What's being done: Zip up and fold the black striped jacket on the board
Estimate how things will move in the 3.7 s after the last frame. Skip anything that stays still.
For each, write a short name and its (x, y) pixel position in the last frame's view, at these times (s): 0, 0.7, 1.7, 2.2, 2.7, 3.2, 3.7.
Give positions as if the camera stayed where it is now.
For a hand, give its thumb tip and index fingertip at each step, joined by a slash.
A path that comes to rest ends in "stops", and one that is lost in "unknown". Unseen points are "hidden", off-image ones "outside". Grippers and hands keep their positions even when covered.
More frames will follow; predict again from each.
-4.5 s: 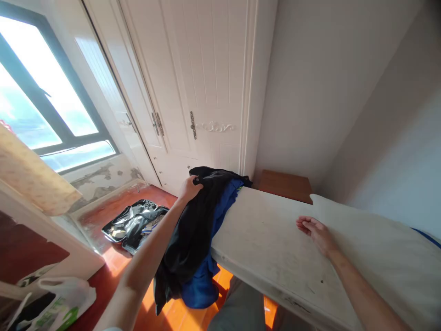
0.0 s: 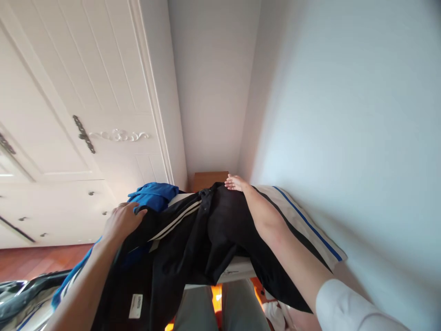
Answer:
left hand: (143, 208)/(137, 205) (202, 240)/(197, 223) (296, 294)/(302, 264) (285, 303)/(300, 295) outside/(317, 292) (274, 316)/(270, 281) (170, 298)/(165, 267)
right hand: (228, 175)/(227, 181) (249, 177)/(246, 179) (286, 159)/(272, 156) (270, 167)/(264, 172) (285, 177)/(287, 177) (285, 173)/(284, 178) (280, 244)/(272, 231)

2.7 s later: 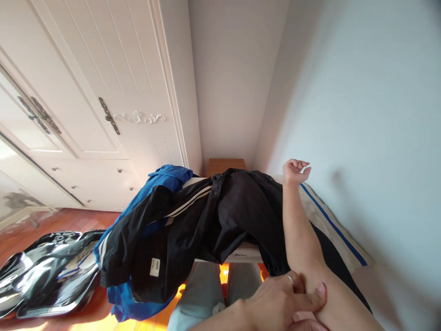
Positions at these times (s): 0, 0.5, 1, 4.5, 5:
black jacket with white stripes: (219, 216) (219, 216) (219, 216) (219, 226) (217, 219)
left hand: outside/(331, 291) (278, 302)/(278, 270) (182, 265)/(178, 239) (198, 199)/(193, 185) (186, 170)/(184, 171)
right hand: (309, 166)/(312, 166) (310, 162)/(308, 167) (293, 237)/(286, 222) unknown

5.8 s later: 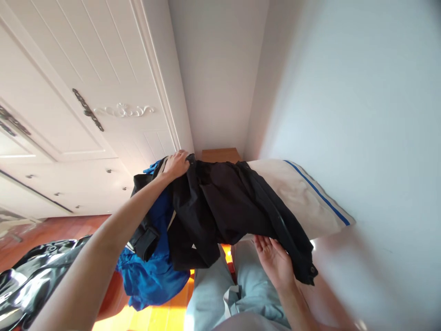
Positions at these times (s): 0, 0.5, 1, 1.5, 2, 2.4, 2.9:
black jacket with white stripes: (219, 202) (220, 205) (223, 205) (230, 214) (234, 217) stops
left hand: (190, 163)/(190, 156) (215, 198)/(213, 191) (214, 196)/(213, 191) (217, 199)/(213, 191) (225, 249)/(224, 237) (217, 261)/(212, 256) (241, 266)/(241, 266)
right hand: (271, 239)/(268, 231) (266, 229)/(266, 229) (265, 229)/(266, 229) (268, 274)/(268, 286) (269, 272)/(266, 254) (280, 255)/(286, 256) unknown

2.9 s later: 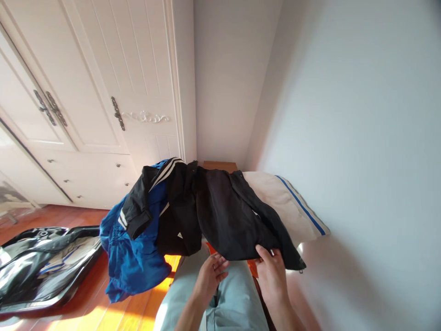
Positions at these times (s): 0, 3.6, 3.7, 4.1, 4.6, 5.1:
black jacket with white stripes: (220, 211) (209, 219) (209, 219) (212, 215) (196, 214) (198, 211)
left hand: (219, 255)/(219, 256) (151, 259)/(163, 258) (150, 262)/(164, 259) (206, 238)/(210, 225) (224, 190)/(216, 187) (221, 163)/(216, 168)

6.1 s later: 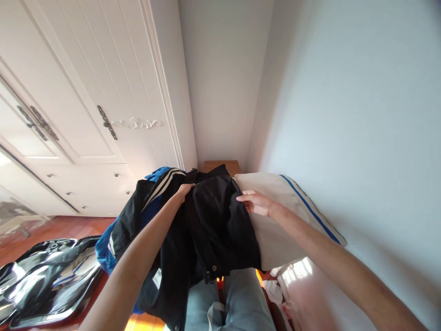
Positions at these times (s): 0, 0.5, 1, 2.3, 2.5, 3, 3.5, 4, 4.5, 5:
left hand: (198, 184)/(195, 186) (215, 196)/(208, 182) (207, 204)/(209, 198) (217, 213)/(212, 201) (221, 214)/(214, 203) (250, 222)/(246, 206) (287, 249)/(275, 231) (281, 245)/(272, 239) (265, 252)/(269, 248) (256, 266)/(258, 253)
right hand: (236, 201)/(240, 198) (246, 262)/(243, 239) (254, 221)/(251, 218) (286, 185)/(286, 182) (293, 165)/(293, 162) (245, 185)/(239, 182) (264, 167)/(269, 165) (279, 173)/(285, 170) (282, 172)/(290, 170) (259, 186)/(266, 184)

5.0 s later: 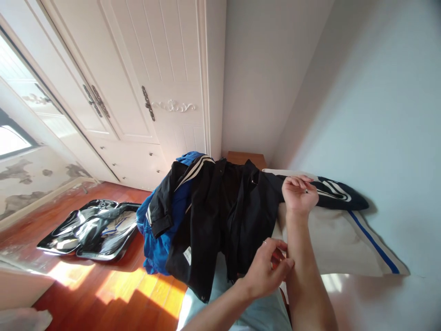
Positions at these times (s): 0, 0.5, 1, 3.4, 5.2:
left hand: (294, 266)/(295, 254) (208, 237)/(210, 230) (199, 234)/(197, 222) (160, 149)/(162, 152) (164, 161)/(162, 153)
right hand: (304, 182)/(313, 181) (246, 186)/(247, 181) (217, 178)/(220, 179) (205, 173)/(200, 162) (232, 163)/(233, 155)

